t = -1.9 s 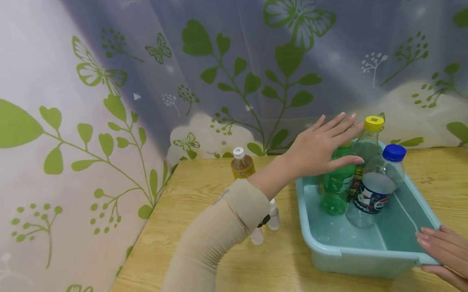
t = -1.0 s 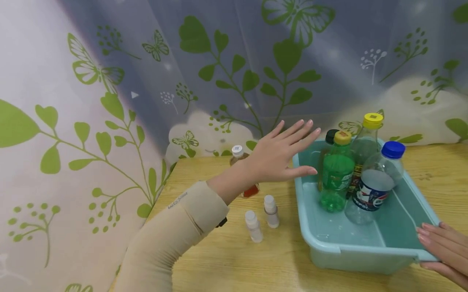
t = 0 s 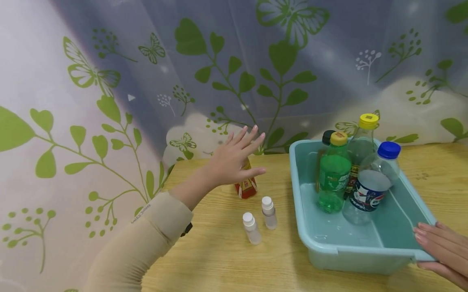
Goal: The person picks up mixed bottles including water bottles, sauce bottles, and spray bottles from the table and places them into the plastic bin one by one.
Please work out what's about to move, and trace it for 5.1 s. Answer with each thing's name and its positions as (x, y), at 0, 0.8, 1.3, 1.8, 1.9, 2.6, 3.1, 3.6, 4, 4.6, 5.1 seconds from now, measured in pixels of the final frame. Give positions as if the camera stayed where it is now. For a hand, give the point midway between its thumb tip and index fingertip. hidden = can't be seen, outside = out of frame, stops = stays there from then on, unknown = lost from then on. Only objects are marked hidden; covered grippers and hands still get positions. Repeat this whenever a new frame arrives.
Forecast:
tea bottle with yellow and red label: (244, 174) (244, 174) (244, 174) (243, 175) (244, 175) (243, 173) (247, 163) (250, 149) (255, 149) (268, 150) (293, 154)
left hand: (263, 152) (244, 153) (244, 154) (242, 151) (241, 150) (243, 147) (251, 137) (252, 122) (256, 117) (270, 111) (310, 112)

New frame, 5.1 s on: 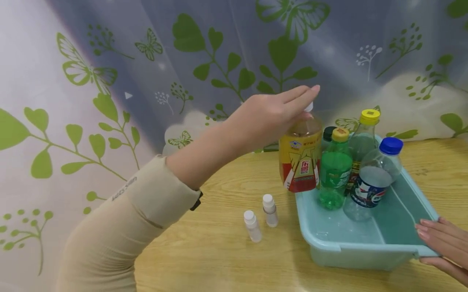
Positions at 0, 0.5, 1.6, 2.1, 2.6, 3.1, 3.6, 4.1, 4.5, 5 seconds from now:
tea bottle with yellow and red label: (300, 151) (334, 169) (363, 210) (381, 216) (376, 219) (381, 215) stops
left hand: (313, 108) (355, 132) (373, 194) (382, 197) (384, 200) (394, 196) (386, 205) (367, 225) (339, 218) (313, 211)

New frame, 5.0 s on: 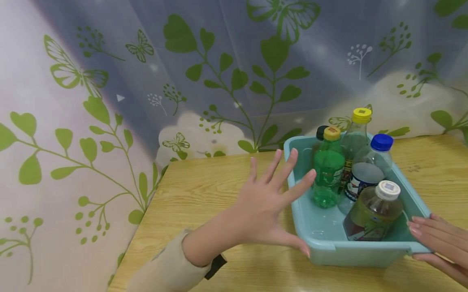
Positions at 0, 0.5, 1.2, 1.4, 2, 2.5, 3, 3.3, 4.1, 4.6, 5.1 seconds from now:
small clear bottle with white cap: (250, 233) (250, 233) (250, 233) (250, 233) (250, 233) (250, 233) (248, 230) (247, 232) (249, 239) (257, 222) (272, 209)
left hand: (306, 211) (283, 217) (262, 222) (260, 225) (255, 224) (252, 214) (251, 217) (251, 222) (252, 232) (259, 216) (270, 200)

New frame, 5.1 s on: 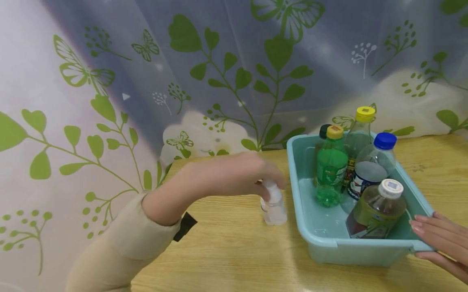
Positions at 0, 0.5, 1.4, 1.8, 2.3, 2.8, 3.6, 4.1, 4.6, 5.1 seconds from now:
small clear bottle with white cap: (274, 202) (297, 175) (333, 186) (340, 202) (341, 200) (342, 205) (341, 205) stops
left hand: (273, 197) (299, 170) (331, 182) (338, 194) (338, 195) (343, 196) (342, 190) (335, 193) (307, 204) (279, 199)

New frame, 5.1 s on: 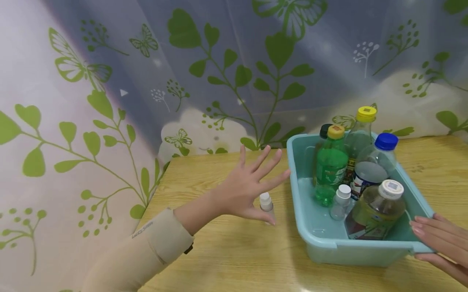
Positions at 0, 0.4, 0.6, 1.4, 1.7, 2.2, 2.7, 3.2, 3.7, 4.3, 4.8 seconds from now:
small clear bottle with white cap: (267, 208) (267, 208) (267, 208) (267, 208) (267, 209) (267, 210) (266, 205) (272, 200) (278, 189) (307, 176) (329, 195)
left hand: (279, 199) (271, 207) (267, 207) (269, 200) (270, 199) (267, 194) (265, 187) (270, 182) (280, 174) (308, 163) (334, 177)

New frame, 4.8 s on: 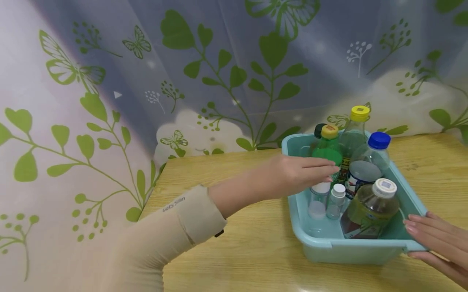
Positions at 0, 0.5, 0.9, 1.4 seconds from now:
left hand: (328, 177) (329, 193) (318, 197) (315, 192)

